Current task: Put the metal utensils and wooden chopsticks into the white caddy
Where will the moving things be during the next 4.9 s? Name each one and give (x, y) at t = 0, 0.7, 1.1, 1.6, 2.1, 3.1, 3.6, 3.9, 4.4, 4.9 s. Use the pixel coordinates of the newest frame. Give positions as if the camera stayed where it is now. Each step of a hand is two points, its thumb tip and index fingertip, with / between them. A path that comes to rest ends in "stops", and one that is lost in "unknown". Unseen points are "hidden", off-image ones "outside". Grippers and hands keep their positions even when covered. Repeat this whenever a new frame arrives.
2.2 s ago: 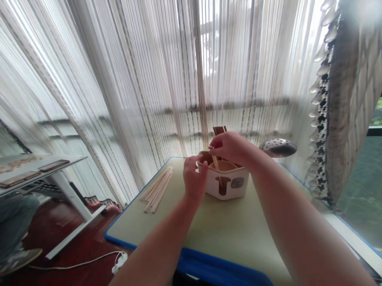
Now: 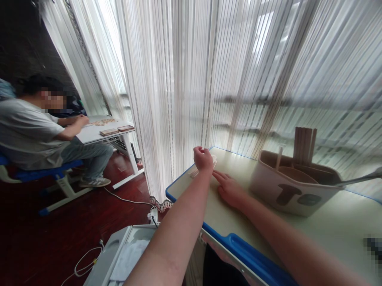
light wooden chopsticks: hidden (224, 169) (228, 172) (242, 162) (263, 154) (308, 143) (304, 148) (273, 160) (285, 142) (296, 146)
left hand: (203, 149)/(202, 148) (205, 153)/(203, 151) (221, 168)/(226, 164) (234, 166)/(239, 165) (250, 167)/(247, 174) (257, 173)/(260, 174) (254, 166)/(257, 168) (249, 162)/(251, 161) (248, 158)/(246, 149) (300, 147)/(298, 146)
right hand: (220, 187)/(210, 174) (225, 181)/(225, 181) (237, 177)/(234, 179) (253, 155)/(245, 151) (284, 138)/(279, 133) (350, 127)/(355, 123) (354, 135)/(334, 125) (289, 158)/(285, 158) (298, 154)/(290, 153) (292, 164)/(285, 167)

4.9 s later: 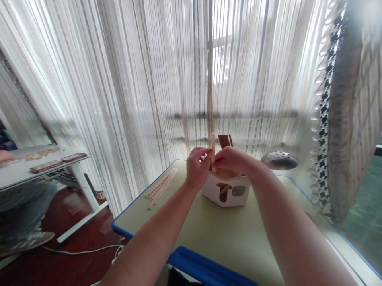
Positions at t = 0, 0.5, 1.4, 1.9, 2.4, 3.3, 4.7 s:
light wooden chopsticks: (213, 151) (210, 159) (217, 162) (210, 163) (212, 166) hidden hidden
left hand: (212, 152)/(213, 151) (210, 165)/(209, 165) (212, 169)/(211, 169) (212, 167)/(212, 171) (209, 167)/(210, 170) (166, 182)/(167, 180) (173, 167)/(175, 169)
right hand: (216, 166)/(212, 169) (224, 155)/(220, 152) (217, 153)/(212, 145) (209, 159)/(205, 151) (210, 157)/(207, 148) (181, 190)/(179, 184) (183, 183)/(181, 186)

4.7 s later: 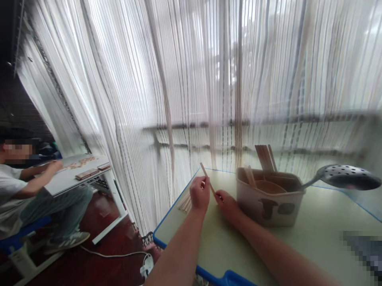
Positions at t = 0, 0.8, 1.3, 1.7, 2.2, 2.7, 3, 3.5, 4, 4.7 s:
light wooden chopsticks: (208, 181) (226, 188) (230, 182) (259, 159) (253, 166) (252, 170) (252, 168) (249, 174) stops
left hand: (206, 179)/(207, 181) (225, 186)/(227, 188) (227, 179)/(227, 181) (261, 157)/(258, 159) (251, 147)/(250, 153) (255, 155)/(251, 162) (248, 150)/(245, 158) (249, 155)/(246, 160) (251, 162)/(249, 158) (248, 157)/(246, 159)
right hand: (216, 195)/(214, 199) (232, 214)/(230, 219) (248, 210)/(242, 200) (274, 192)/(273, 181) (269, 192)/(265, 187) (259, 194)/(258, 181) (259, 195)/(257, 183) (262, 193)/(264, 179) (259, 194)/(257, 181) (259, 194)/(258, 182)

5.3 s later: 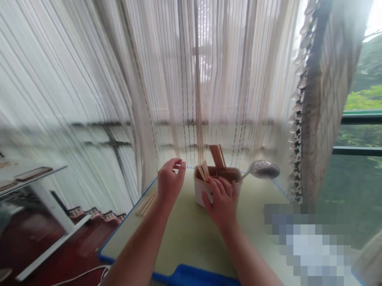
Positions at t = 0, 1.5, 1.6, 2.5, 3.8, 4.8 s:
light wooden chopsticks: hidden hidden hidden (182, 184) (183, 186) (216, 157)
right hand: (206, 191)/(209, 177) (192, 215)/(188, 207) (192, 213)/(188, 207) (188, 212)/(188, 212) (188, 214)/(192, 222) (222, 188)/(222, 177)

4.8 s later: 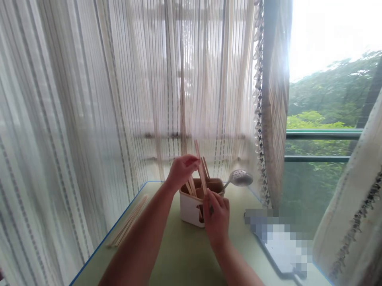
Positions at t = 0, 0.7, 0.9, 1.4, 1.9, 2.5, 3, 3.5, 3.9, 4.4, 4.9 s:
light wooden chopsticks: (201, 168) (187, 171) (186, 171) (186, 179) (188, 184) (187, 181) (188, 181) (188, 182) hidden hidden hidden
left hand: (200, 161)/(200, 162) (191, 170)/(188, 171) (190, 169)/(186, 170) (190, 167)/(188, 168) (190, 173)/(184, 176) (189, 173)/(182, 177) (190, 174)/(184, 179) (191, 176)/(184, 173) (170, 166)/(167, 167) (140, 222)/(139, 221) (143, 219)/(141, 214)
right hand: (207, 199)/(207, 188) (196, 205)/(196, 191) (195, 206)/(195, 193) (195, 206)/(196, 194) (196, 205)/(194, 193) (191, 202)/(190, 188) (192, 203)/(192, 189) (192, 205)/(193, 190) (192, 213)/(189, 200) (173, 236)/(170, 221) (171, 236)/(170, 222)

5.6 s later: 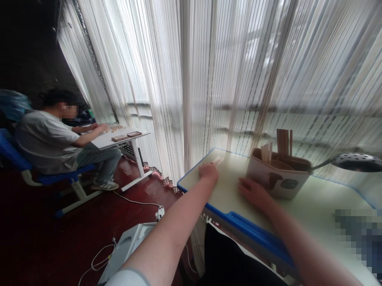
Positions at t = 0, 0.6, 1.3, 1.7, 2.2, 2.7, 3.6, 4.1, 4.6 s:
light wooden chopsticks: hidden (224, 169) (219, 151) (239, 166) (253, 170) (267, 179) (278, 140) (272, 141) (268, 150)
bunch of light wooden chopsticks: (215, 163) (230, 171) (232, 168) stops
left hand: (215, 169)/(213, 167) (219, 172)/(219, 174) (220, 161)/(220, 161) (234, 176)/(233, 180) (241, 183)/(239, 185) (256, 155)/(254, 153) (272, 112)/(269, 116) (271, 115)/(267, 119) (267, 137)/(261, 140)
right hand: (240, 186)/(239, 180) (245, 183)/(240, 181) (253, 178)/(251, 180) (252, 175)/(249, 178) (258, 171)/(253, 171) (274, 168)/(269, 170) (286, 170)/(286, 165) (283, 172)/(282, 162) (284, 172)/(281, 166)

